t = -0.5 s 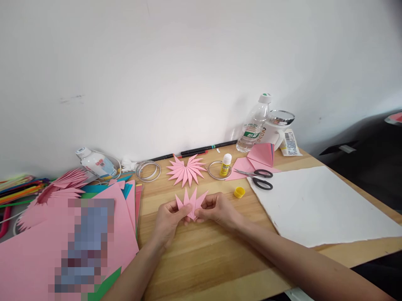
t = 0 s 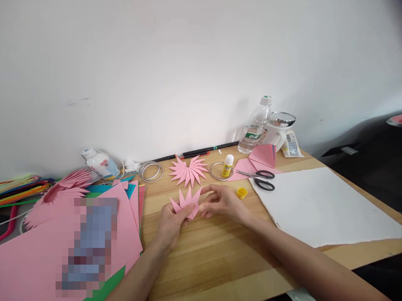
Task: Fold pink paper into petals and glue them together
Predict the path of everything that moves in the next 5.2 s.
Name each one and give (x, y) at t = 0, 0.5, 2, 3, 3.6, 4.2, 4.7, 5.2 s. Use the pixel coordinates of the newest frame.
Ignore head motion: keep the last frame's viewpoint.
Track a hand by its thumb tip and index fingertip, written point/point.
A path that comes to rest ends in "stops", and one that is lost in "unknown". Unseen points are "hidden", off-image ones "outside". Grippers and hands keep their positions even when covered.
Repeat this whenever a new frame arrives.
small pink paper petal fan: (188, 204) (180, 200) (179, 198) (178, 197) (178, 197) (193, 207) (204, 230) (207, 233)
yellow and white glue stick: (228, 166) (227, 168) (206, 195) (205, 202) (205, 209) (217, 182) (215, 197) (220, 200)
left hand: (197, 205)/(192, 213) (189, 201)/(187, 204) (187, 200)/(186, 203) (187, 200)/(185, 201) (188, 200)/(186, 200) (190, 209)/(194, 208) (197, 229)/(205, 225) (199, 233)/(208, 229)
right hand: (199, 208)/(200, 199) (223, 174)/(227, 169) (208, 201)/(200, 191) (207, 207)/(199, 199) (207, 211)/(199, 204) (220, 181)/(217, 179) (216, 196)/(216, 185) (221, 198)/(220, 186)

